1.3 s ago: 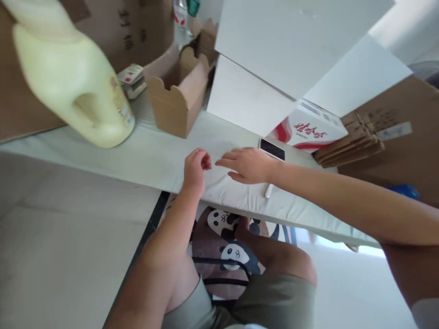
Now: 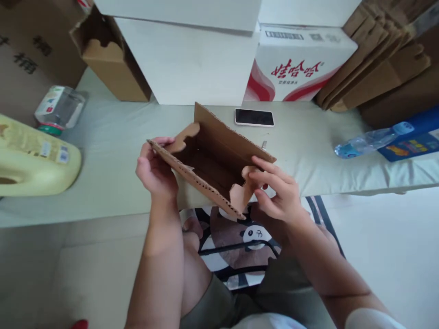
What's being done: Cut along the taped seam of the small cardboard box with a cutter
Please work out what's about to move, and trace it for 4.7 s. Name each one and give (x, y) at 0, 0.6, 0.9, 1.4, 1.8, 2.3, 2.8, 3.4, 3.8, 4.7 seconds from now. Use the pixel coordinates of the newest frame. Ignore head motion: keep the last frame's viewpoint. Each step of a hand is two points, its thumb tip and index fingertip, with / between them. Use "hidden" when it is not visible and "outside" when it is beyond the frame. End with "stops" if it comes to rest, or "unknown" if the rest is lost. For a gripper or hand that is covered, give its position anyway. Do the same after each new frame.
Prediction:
small cardboard box with torn taped seam: (209, 163) (223, 175) (223, 176) (210, 167) (203, 134) (236, 152) (213, 173) (212, 175) (214, 175) (222, 173)
white utility knife: (263, 148) (263, 148) (263, 148) (263, 148) (263, 148) (263, 148) (263, 148) (263, 148) (262, 163) (263, 174)
left hand: (138, 152)/(166, 146) (207, 140)/(204, 140) (205, 145)/(210, 136) (178, 149)/(185, 135) (191, 142)/(190, 143) (225, 159)/(216, 183) (192, 148)/(191, 132) (205, 151)/(190, 137) stops
right hand: (257, 189)/(249, 181) (276, 185)/(264, 174) (276, 182)/(266, 181) (277, 176)/(270, 157) (270, 195)/(258, 164) (280, 181)/(269, 160) (261, 205)/(251, 181) (263, 173)/(257, 162) (260, 178)/(258, 171) (267, 178)/(255, 175)

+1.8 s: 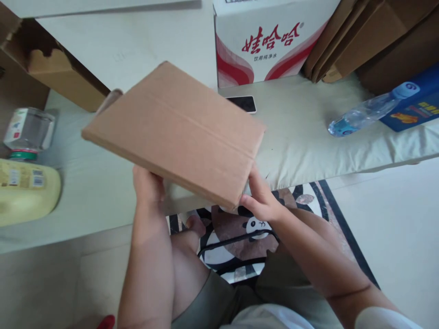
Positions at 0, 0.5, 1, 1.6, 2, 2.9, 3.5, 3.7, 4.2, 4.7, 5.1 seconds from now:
small cardboard box with torn taped seam: (180, 135) (221, 149) (193, 177) (195, 178) (194, 179) (195, 179) (196, 178) (197, 178) (199, 178) stops
white utility knife: (245, 148) (245, 148) (245, 148) (245, 148) (243, 158) (244, 171) (282, 178) (270, 213) (263, 220) (269, 218) (271, 221)
left hand: (154, 151)/(157, 151) (194, 164)/(193, 188) (145, 160)/(150, 140) (165, 160)/(148, 146) (165, 159)/(149, 147) (160, 159)/(152, 147) (162, 155)/(154, 147) (162, 157)/(153, 148) (164, 158)/(156, 148) (164, 156)/(157, 147) (163, 156)/(159, 146)
right hand: (240, 199)/(227, 165) (250, 182)/(240, 158) (230, 212)/(221, 186) (241, 171)/(237, 159) (243, 175)/(242, 167) (246, 176)/(235, 174) (277, 181)/(278, 194) (261, 215)/(254, 225) (253, 220)/(246, 235) (255, 221)/(248, 232) (259, 223)/(253, 234)

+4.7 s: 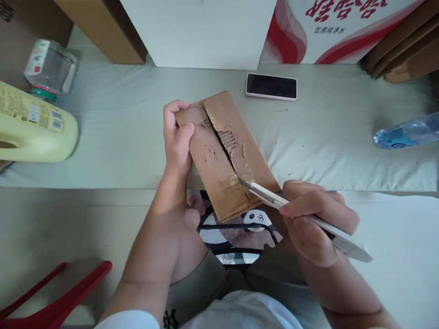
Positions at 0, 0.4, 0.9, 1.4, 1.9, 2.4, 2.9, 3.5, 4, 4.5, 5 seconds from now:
white utility knife: (302, 216) (306, 219) (312, 223) (317, 226) (323, 225) (324, 223) (325, 222) (325, 221) (323, 216) (317, 210) (311, 200)
right hand: (289, 215)/(282, 225) (296, 218)/(288, 228) (295, 222)/(288, 231) (308, 224)/(299, 238) (313, 223)/(306, 237) (315, 216)/(312, 235) (316, 215)/(316, 236) (318, 217)/(318, 237) (313, 213)/(319, 232) (298, 203)/(318, 227) (308, 199)/(308, 218)

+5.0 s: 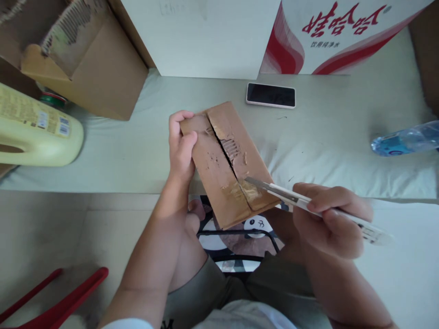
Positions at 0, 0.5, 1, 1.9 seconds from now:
white utility knife: (317, 207) (314, 203) (311, 178) (282, 142)
right hand: (312, 206)/(313, 225) (320, 205)/(309, 216) (305, 181)/(302, 178) (271, 168)/(268, 159)

